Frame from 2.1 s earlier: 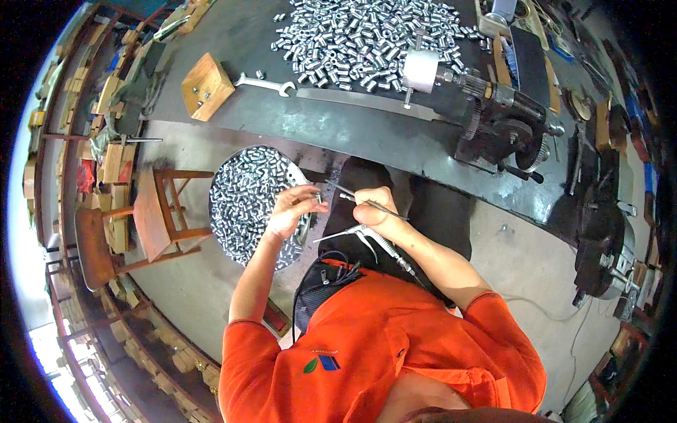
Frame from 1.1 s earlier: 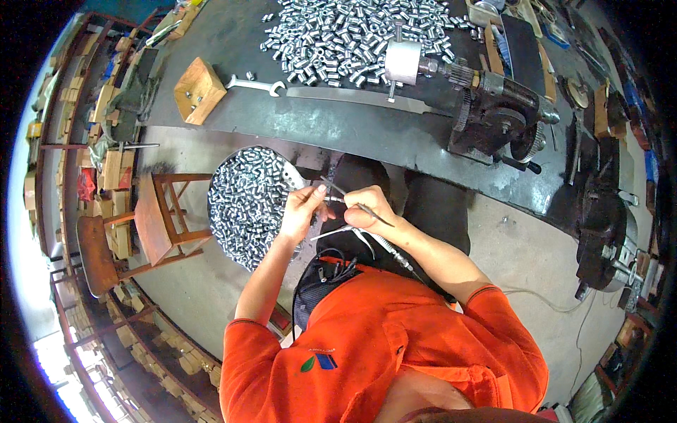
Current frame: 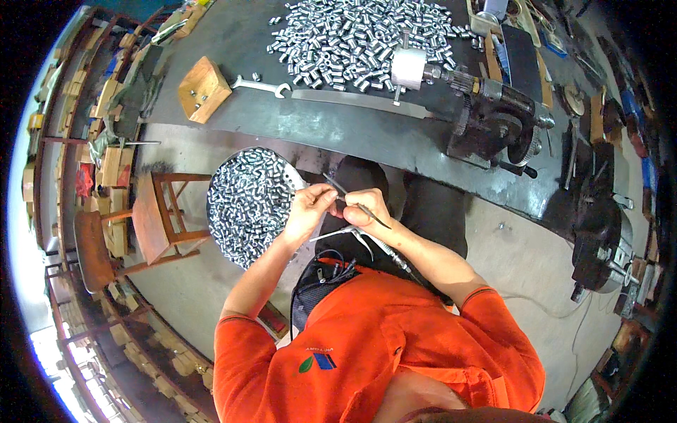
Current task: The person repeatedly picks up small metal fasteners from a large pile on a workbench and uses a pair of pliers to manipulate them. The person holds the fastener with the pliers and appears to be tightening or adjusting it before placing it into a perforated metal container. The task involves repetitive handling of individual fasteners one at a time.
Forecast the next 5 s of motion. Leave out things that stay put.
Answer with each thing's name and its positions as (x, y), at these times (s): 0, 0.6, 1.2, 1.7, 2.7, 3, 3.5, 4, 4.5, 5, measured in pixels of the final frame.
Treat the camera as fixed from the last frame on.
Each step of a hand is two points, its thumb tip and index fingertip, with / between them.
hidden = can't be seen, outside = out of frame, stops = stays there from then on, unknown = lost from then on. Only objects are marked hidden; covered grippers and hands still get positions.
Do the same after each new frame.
thin metal file: (358, 203) (389, 206) (413, 218) (396, 250) (397, 253) (398, 253) (395, 250) (393, 246) (376, 247) (383, 206)
short metal plug gauge: (343, 199) (380, 213) hidden hidden hidden hidden hidden hidden hidden hidden
silver air blow gun: (355, 233) (364, 228) (376, 218) (375, 244) (376, 247) (378, 246) (376, 243) (376, 240) (361, 250) (367, 232)
small metal fastener: (335, 198) (317, 225) (332, 198) (329, 201) (331, 204) (328, 207) (327, 214) (325, 216) (312, 208) (333, 166)
left hand: (335, 193)/(338, 194) (319, 222)/(315, 222) (336, 193)/(336, 205) (325, 195)/(333, 195) (328, 197)/(331, 202) (327, 202)/(330, 208) (325, 203)/(330, 211) (322, 208)/(325, 216) (309, 203)/(316, 205) (322, 164)/(337, 159)
right hand: (345, 212)/(360, 211) (386, 232)/(397, 231) (403, 227)/(409, 236) (385, 265)/(395, 262) (389, 263)/(394, 261) (389, 263)/(395, 262) (386, 261)/(393, 260) (383, 259)/(392, 257) (372, 266)/(386, 259) (362, 210)/(375, 215)

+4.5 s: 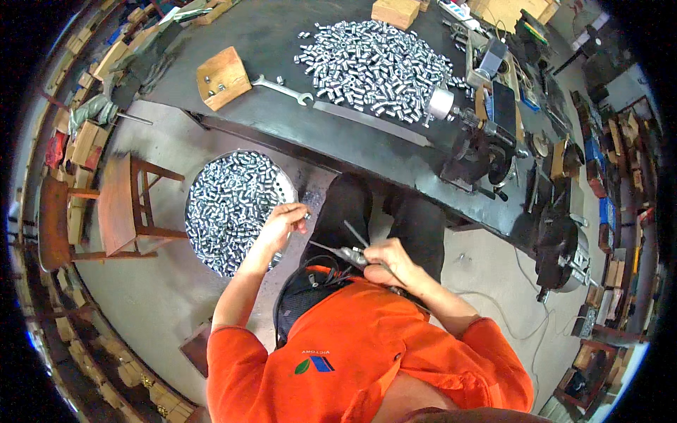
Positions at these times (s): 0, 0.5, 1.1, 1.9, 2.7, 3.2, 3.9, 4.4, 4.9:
thin metal file: (373, 252) (382, 216) (361, 197) (369, 199) (362, 210) (356, 211) (360, 209) (359, 207) (341, 201)
short metal plug gauge: hidden hidden (341, 192) (349, 193) (339, 203) (342, 207) (345, 204) (344, 202) (328, 197)
silver air blow gun: (354, 256) (360, 240) stops
small metal fastener: (307, 215) (351, 171) (326, 186) (313, 181) (319, 196) (337, 52) hidden hidden hidden
left hand: (305, 209)/(311, 213) (342, 168)/(354, 166) (320, 180)/(326, 182) (318, 188)/(317, 181) (319, 199)/(323, 188) (343, 68)/(338, 56) (290, 211)/(284, 210) stops
right hand: (368, 269)/(382, 262) (363, 217)/(374, 223) (352, 206)/(364, 210) (359, 208)/(366, 214) (350, 218)/(365, 216) (351, 222)/(366, 218) (350, 216)/(368, 215) (350, 216)/(367, 215) (337, 210)/(348, 209)

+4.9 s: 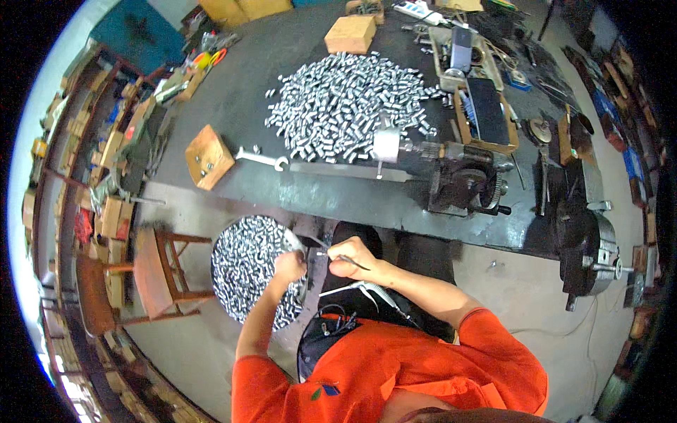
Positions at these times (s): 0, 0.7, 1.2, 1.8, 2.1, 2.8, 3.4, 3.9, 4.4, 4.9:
thin metal file: (336, 255) (345, 256) (348, 253) (345, 258) (348, 263) (347, 256) (347, 256) (344, 258) stops
small metal fastener: (303, 259) (315, 253) (320, 250) (293, 253) (309, 255) (322, 115) hidden hidden hidden hidden
small metal fastener: hidden hidden hidden hidden hidden hidden (297, 260) (303, 262) (297, 250) (314, 259)
left hand: (303, 263)/(300, 260) (308, 250)/(317, 251) (320, 254)/(321, 247) (297, 257)/(295, 249) (312, 259)/(310, 248) (321, 129)/(315, 114) (299, 261)/(294, 259) (301, 262)/(298, 261) (293, 248)/(298, 247) (310, 253)/(318, 255)

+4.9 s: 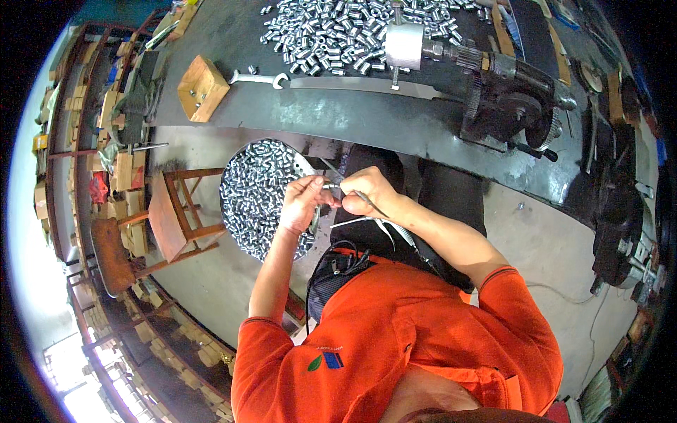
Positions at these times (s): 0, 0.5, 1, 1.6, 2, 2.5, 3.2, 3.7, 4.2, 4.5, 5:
small metal fastener: (324, 187) (330, 181) (300, 178) (291, 132) hidden hidden hidden hidden hidden hidden hidden
small metal fastener: hidden hidden hidden hidden hidden (311, 186) (328, 187) (335, 183) (304, 177) (324, 183) (303, 31)
left hand: (319, 180)/(329, 182) (333, 187)/(334, 175) (305, 181)/(302, 174) (299, 135)/(293, 125) (277, 78)/(272, 64) (311, 188)/(308, 184) (333, 194)/(331, 182) (337, 187)/(340, 180) (306, 181)/(305, 172) (326, 185)/(325, 174) (308, 50)/(303, 36)
right hand: (344, 202)/(355, 199) (347, 197)/(361, 194) (354, 206)/(370, 200) (353, 210)/(371, 198) (353, 202)/(370, 194) (353, 200)/(370, 193) (349, 202)/(364, 195) (349, 197)/(366, 193) (352, 208)/(369, 200) (349, 211)/(364, 201) (350, 204)/(367, 196)

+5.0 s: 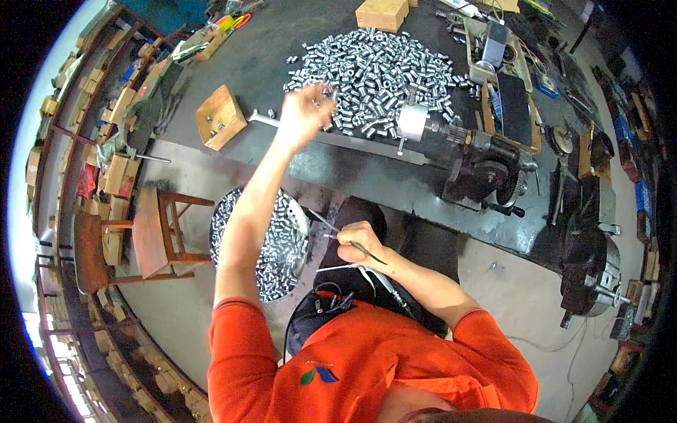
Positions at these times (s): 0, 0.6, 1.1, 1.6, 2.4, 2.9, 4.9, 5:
small metal fastener: hidden hidden (291, 223) (314, 223) (322, 227) (293, 213) hidden hidden
left hand: (328, 109)/(325, 95) (283, 228)/(281, 224) (291, 227)/(288, 222) (313, 231)/(313, 220) (326, 223)/(320, 238) (298, 220)/(296, 214) (279, 229)/(277, 221) (282, 220)/(276, 215)

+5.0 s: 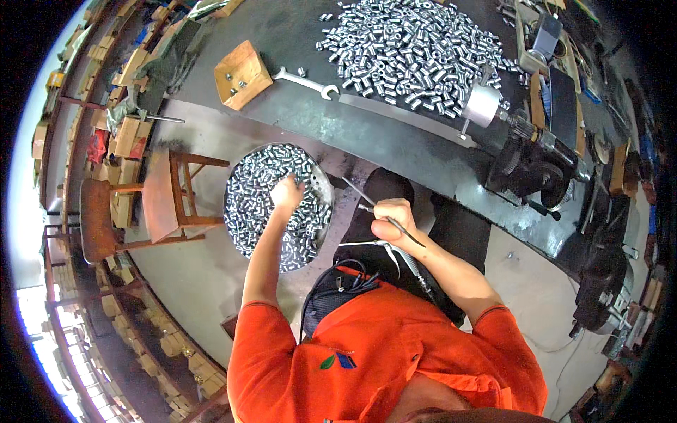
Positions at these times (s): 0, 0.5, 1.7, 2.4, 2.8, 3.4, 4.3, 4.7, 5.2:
small metal fastener: (297, 183) (323, 192) (323, 186) (323, 155) hidden hidden hidden hidden hidden
small metal fastener: hidden hidden hidden hidden hidden (307, 172) (345, 194) (351, 200) (359, 199)
left hand: (302, 186)/(296, 180) (314, 187)/(321, 187) (328, 191)/(327, 184) (328, 159)/(327, 148) (316, 61)/(309, 46) (309, 173)/(303, 167) (344, 203)/(347, 191) (352, 206)/(355, 201) (357, 203)/(360, 201)
right hand: (374, 226)/(391, 222) (370, 226)/(386, 222) (377, 227)/(392, 224) (376, 233)/(395, 227) (375, 226)/(392, 222) (370, 228)/(389, 222) (371, 222)/(385, 220) (370, 221)/(384, 219) (372, 218)/(375, 221)

